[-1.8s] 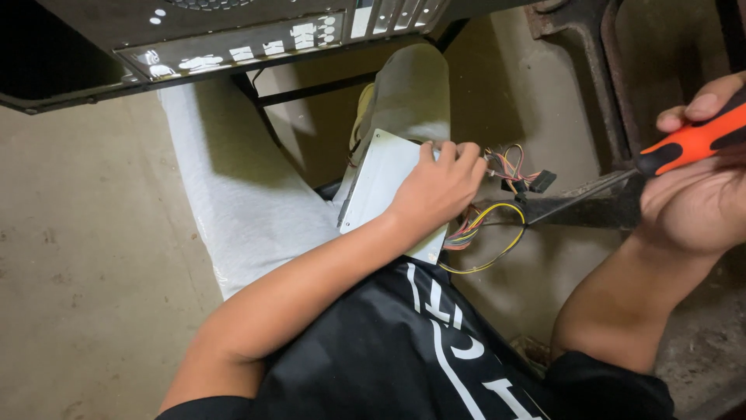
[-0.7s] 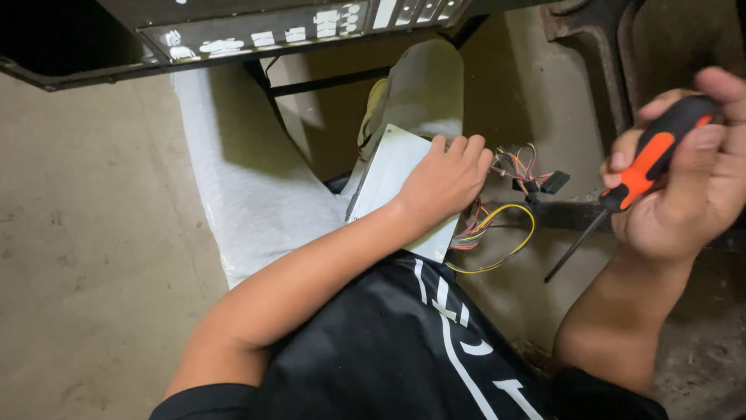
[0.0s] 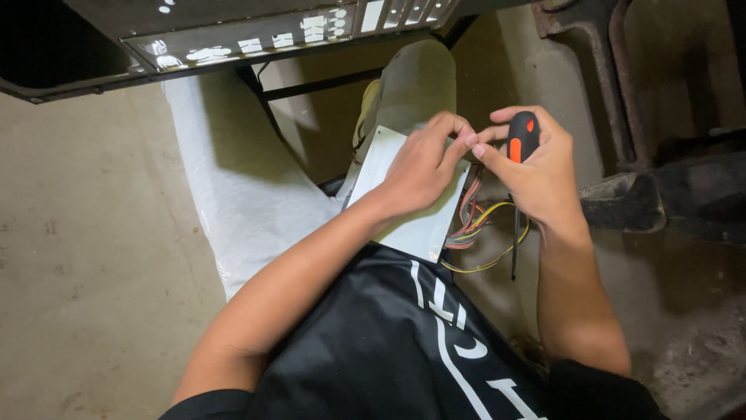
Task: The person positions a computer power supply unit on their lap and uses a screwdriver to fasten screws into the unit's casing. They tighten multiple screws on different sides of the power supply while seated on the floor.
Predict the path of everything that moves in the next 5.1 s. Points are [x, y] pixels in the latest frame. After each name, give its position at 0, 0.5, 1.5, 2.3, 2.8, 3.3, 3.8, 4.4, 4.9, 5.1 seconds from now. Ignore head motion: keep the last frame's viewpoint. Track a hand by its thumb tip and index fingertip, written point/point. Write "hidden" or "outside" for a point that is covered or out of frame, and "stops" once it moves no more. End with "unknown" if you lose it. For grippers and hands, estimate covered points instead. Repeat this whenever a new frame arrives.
orange and black screwdriver: [521, 152] [525, 147] hidden hidden [632, 197] [605, 188] [599, 185] [597, 189] [585, 201] [582, 192]
computer power supply unit with colored wires: [408, 195] [408, 194] [407, 196] [413, 197] [423, 174] [426, 161] stops
gray metal power supply cover: [408, 195] [408, 194] [407, 196] [413, 197] [425, 174] [427, 161] stops
left hand: [472, 137]/[469, 144] [464, 135]/[471, 135] [460, 187]/[453, 159] [452, 230]/[452, 196] [451, 245]/[463, 175] [458, 230]/[473, 181] stops

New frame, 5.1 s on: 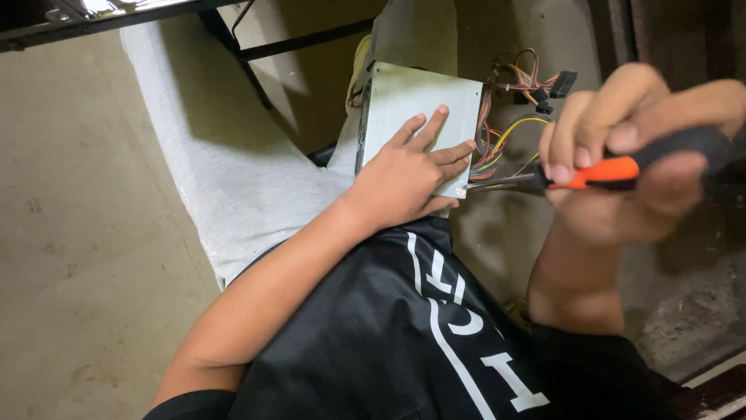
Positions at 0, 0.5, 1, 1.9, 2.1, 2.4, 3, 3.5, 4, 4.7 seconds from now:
orange and black screwdriver: [600, 173] [617, 183] [624, 160] [616, 141] [610, 148] [609, 150] [602, 141] [614, 169] [612, 169] [612, 180]
left hand: [456, 206]/[469, 156] [454, 206]/[466, 157] [454, 205]/[464, 155] [455, 204]/[462, 156] [456, 204]/[463, 156] [456, 204]/[462, 155] [456, 200]/[472, 166] [453, 204]/[471, 182] [452, 205]/[469, 183] [452, 205]/[463, 185]
right hand: [693, 170]/[635, 149] [720, 203]/[694, 174] outside/[702, 110] [730, 132]/[663, 102] [734, 125]/[653, 113] [684, 153]/[667, 103] [693, 150]/[630, 103] [713, 150]/[692, 120] [709, 157]/[689, 118] outside/[683, 123]

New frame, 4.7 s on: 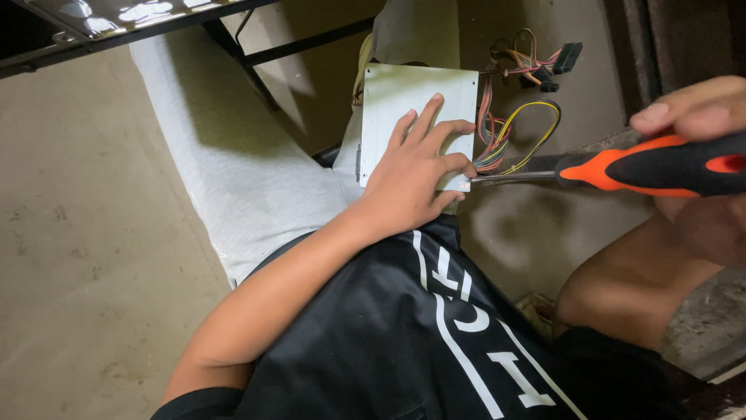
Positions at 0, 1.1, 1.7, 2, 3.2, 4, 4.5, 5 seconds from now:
orange and black screwdriver: [618, 169] [620, 162] [621, 143] [620, 155] [620, 148] [616, 146] [621, 156] [693, 162]
left hand: [458, 199]/[468, 178] [458, 197]/[468, 176] [459, 198]/[465, 176] [460, 196]/[465, 175] [459, 197]/[465, 175] [459, 196]/[464, 175] [459, 197]/[465, 175] [472, 192]/[469, 181]
right hand: outside/[691, 108] [725, 127]/[677, 123] [722, 158]/[711, 105] [708, 179]/[720, 75] [741, 176]/[690, 112] [726, 165]/[716, 98] [741, 159]/[720, 106] outside/[729, 115]

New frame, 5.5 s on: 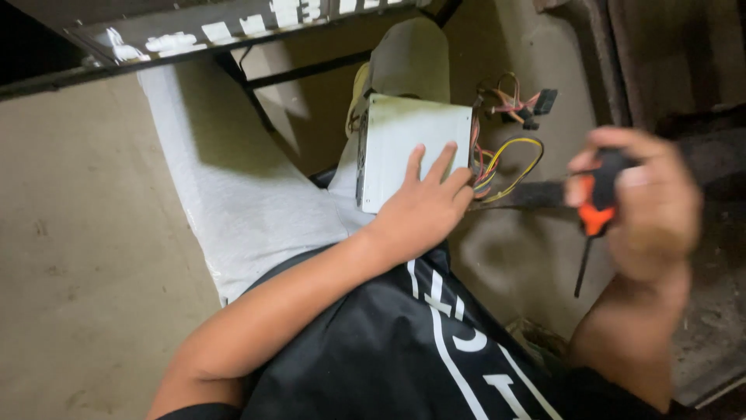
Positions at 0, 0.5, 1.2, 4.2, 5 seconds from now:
orange and black screwdriver: [598, 210] [500, 202] [490, 200] outside outside
left hand: [452, 194]/[456, 194] [461, 187]/[449, 181] [459, 172]/[458, 184] [398, 227]/[406, 162] [388, 223]/[385, 139]
right hand: [631, 172]/[605, 138] [467, 205]/[474, 179] [466, 182]/[469, 183] outside [413, 245]/[395, 123]

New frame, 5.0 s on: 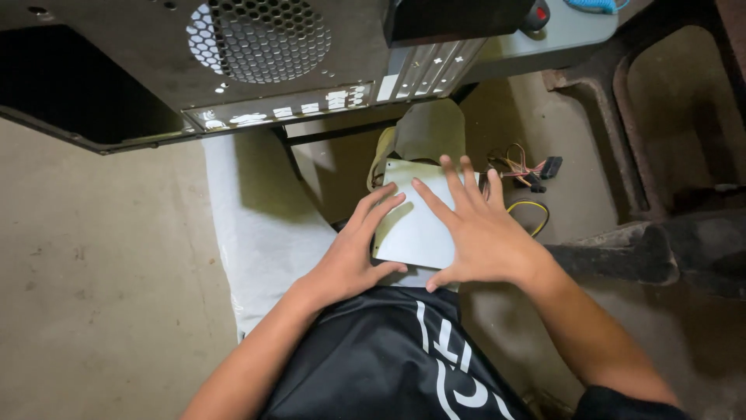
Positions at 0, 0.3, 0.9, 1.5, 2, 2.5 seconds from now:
gray metal power supply cover: [425, 216] [422, 215] [430, 211] [447, 210] [464, 210] [491, 210]
left hand: [404, 270]/[406, 194] [384, 202]/[357, 161] [393, 196]/[384, 182] [389, 199]/[381, 186] stops
right hand: [426, 294]/[415, 181] [422, 277]/[408, 182] [432, 279]/[420, 184] [446, 282]/[434, 183] [458, 286]/[460, 181] [484, 300]/[506, 192]

